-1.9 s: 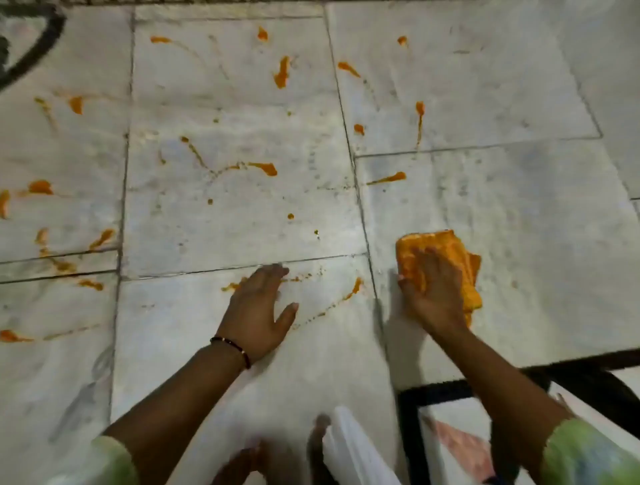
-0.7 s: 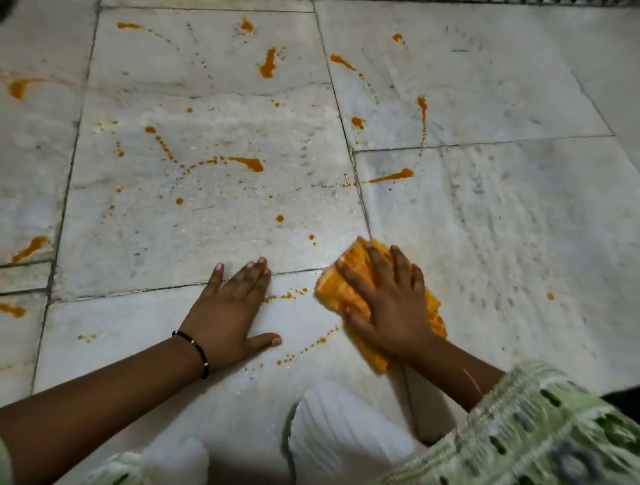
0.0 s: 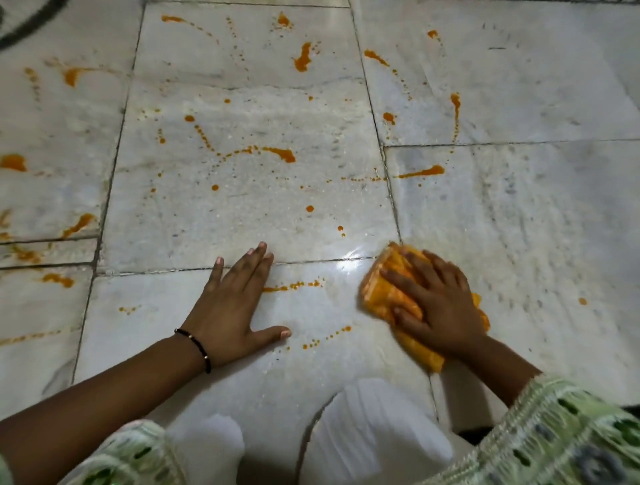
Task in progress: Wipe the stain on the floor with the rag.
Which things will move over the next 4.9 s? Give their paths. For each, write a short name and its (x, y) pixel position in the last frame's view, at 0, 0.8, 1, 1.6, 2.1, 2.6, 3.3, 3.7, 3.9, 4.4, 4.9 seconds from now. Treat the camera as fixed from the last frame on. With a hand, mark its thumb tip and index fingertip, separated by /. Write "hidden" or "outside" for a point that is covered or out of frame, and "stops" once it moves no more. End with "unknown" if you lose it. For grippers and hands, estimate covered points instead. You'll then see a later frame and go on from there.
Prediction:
orange rag: (420, 303) (375, 323) (392, 315) (333, 307) (317, 307) (345, 271) (308, 283) (288, 268) (329, 284) (372, 323) (494, 352)
left hand: (292, 329)/(272, 251) (290, 352)/(274, 268) (273, 367)/(250, 283) (248, 368)/(206, 307) (247, 370)/(207, 306) (248, 366)/(209, 305) (248, 368)/(208, 304) (247, 369)/(208, 306) (246, 365)/(207, 304) (233, 346)/(219, 283) (403, 321)/(400, 268)
right hand: (393, 308)/(384, 267) (344, 348)/(324, 313) (363, 336)/(346, 299) (294, 350)/(270, 309) (286, 340)/(259, 313) (310, 289)/(291, 257) (281, 324)/(257, 296) (258, 303)/(232, 279) (300, 314)/(274, 288) (346, 353)/(321, 324) (460, 346)/(456, 310)

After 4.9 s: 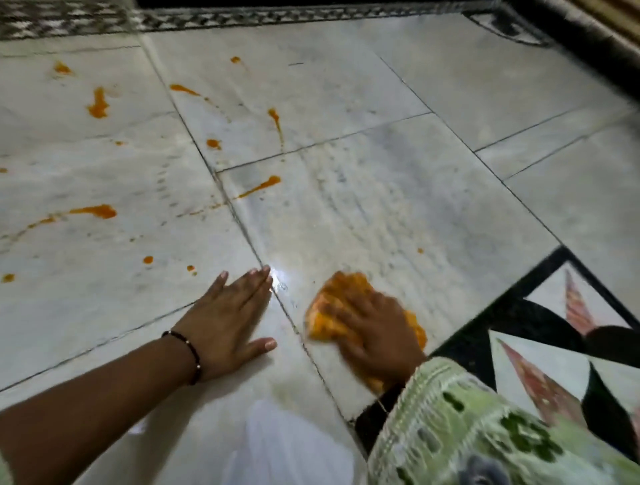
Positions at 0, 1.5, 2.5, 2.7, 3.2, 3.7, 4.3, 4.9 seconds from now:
orange rag: (364, 325) (306, 295) (201, 269) (229, 276) (214, 248) (232, 259) (256, 250) (303, 200)
left hand: (275, 335)/(264, 283) (208, 359)/(202, 306) (145, 349)/(115, 304) (145, 347)/(114, 303) (145, 348)/(113, 305) (145, 348)/(114, 303) (150, 331)/(123, 288) (198, 308)/(175, 262)
right hand: (335, 333)/(325, 301) (280, 314)/(268, 279) (174, 301)/(145, 267) (211, 297)/(196, 269) (188, 269)/(168, 245) (213, 286)/(194, 268) (248, 276)/(222, 252) (278, 199)/(279, 174)

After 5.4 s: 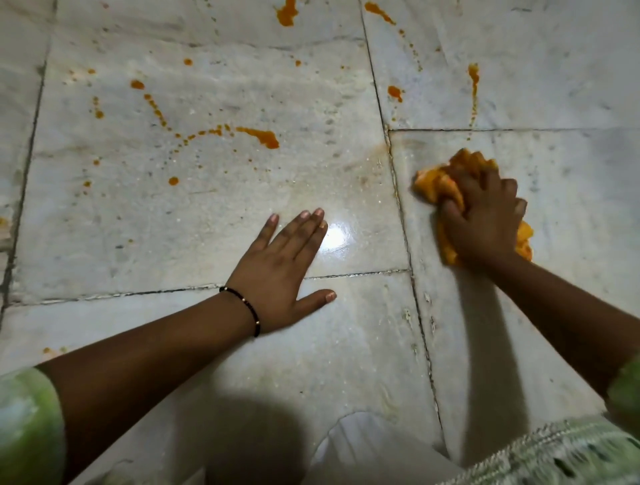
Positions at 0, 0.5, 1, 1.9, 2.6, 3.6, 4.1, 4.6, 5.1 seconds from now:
orange rag: (473, 207) (443, 206) (419, 231) (373, 212) (342, 199) (318, 158) (303, 171) (320, 184) (345, 215)
left hand: (333, 286)/(320, 223) (334, 287)/(320, 224) (328, 288)/(316, 225) (307, 297)/(297, 239) (200, 344)/(172, 284) (218, 321)/(189, 251) stops
right hand: (444, 197)/(450, 162) (415, 205)/(408, 169) (394, 243)/(375, 206) (348, 206)/(340, 160) (295, 176)/(308, 141) (276, 136)/(286, 99) (262, 156)/(263, 119) (285, 182)/(282, 142) (312, 211)/(309, 170)

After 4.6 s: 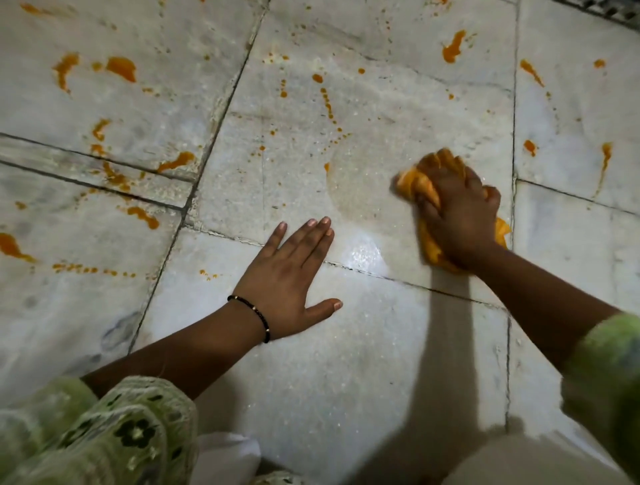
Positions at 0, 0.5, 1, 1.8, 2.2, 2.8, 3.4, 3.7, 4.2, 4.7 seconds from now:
orange rag: (450, 208) (467, 243) (431, 260) (417, 249) (393, 322) (321, 320) (327, 274) (228, 282) (242, 241) (320, 220)
left hand: (339, 295)/(326, 230) (338, 295)/(325, 231) (334, 297)/(320, 229) (238, 356)/(207, 286) (240, 337)/(213, 264) (230, 334)/(207, 267) (192, 355)/(157, 284) (197, 351)/(147, 283) (197, 349)/(150, 284) (238, 313)/(200, 243)
right hand: (421, 197)/(425, 162) (438, 229)/(444, 193) (392, 266)/(382, 226) (376, 224)/(399, 189) (350, 335)/(353, 282) (266, 345)/(257, 304) (316, 230)/(337, 190) (178, 284)/(181, 220) (199, 233)/(203, 183) (288, 199)/(300, 161)

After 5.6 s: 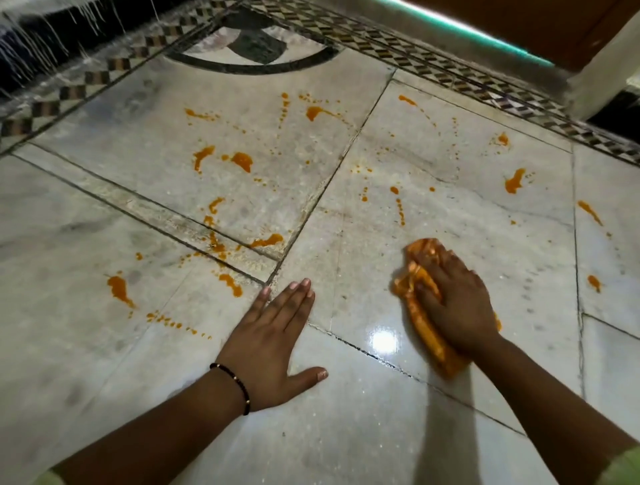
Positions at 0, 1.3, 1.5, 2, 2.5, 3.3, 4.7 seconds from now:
orange rag: (442, 305) (409, 263) (402, 322) (397, 263) (380, 244) (397, 279) (433, 293)
right hand: (420, 282)/(418, 249) (389, 235)/(400, 212) (374, 312)/(367, 273) (373, 245)/(374, 221) (358, 224)/(364, 200) (371, 273)/(361, 249) (401, 276)/(413, 247)

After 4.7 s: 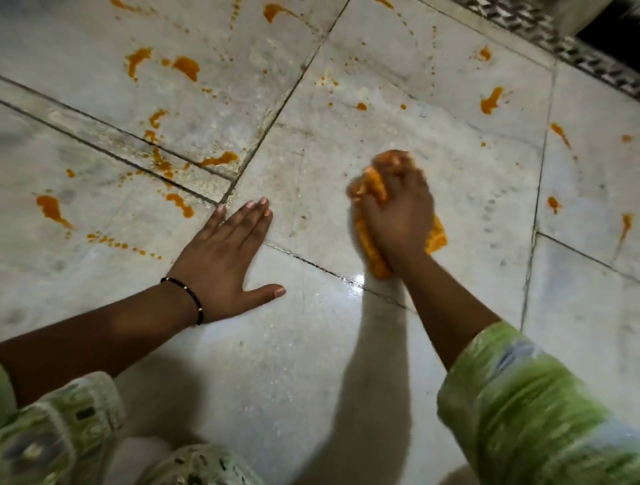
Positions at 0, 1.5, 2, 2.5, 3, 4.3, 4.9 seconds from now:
orange rag: (396, 214) (416, 296) (152, 278) (147, 261) (140, 257) (92, 163) (216, 170)
left hand: (284, 280)/(266, 211) (104, 311)/(66, 206) (32, 265)/outside (35, 206)/outside (14, 199)/outside (8, 226)/outside (89, 177)/(86, 139)
right hand: (364, 195)/(379, 167) (385, 287)/(371, 244) (111, 304)/(81, 262) (102, 291)/(82, 238) (99, 294)/(77, 245) (52, 177)/(25, 137) (189, 163)/(189, 129)

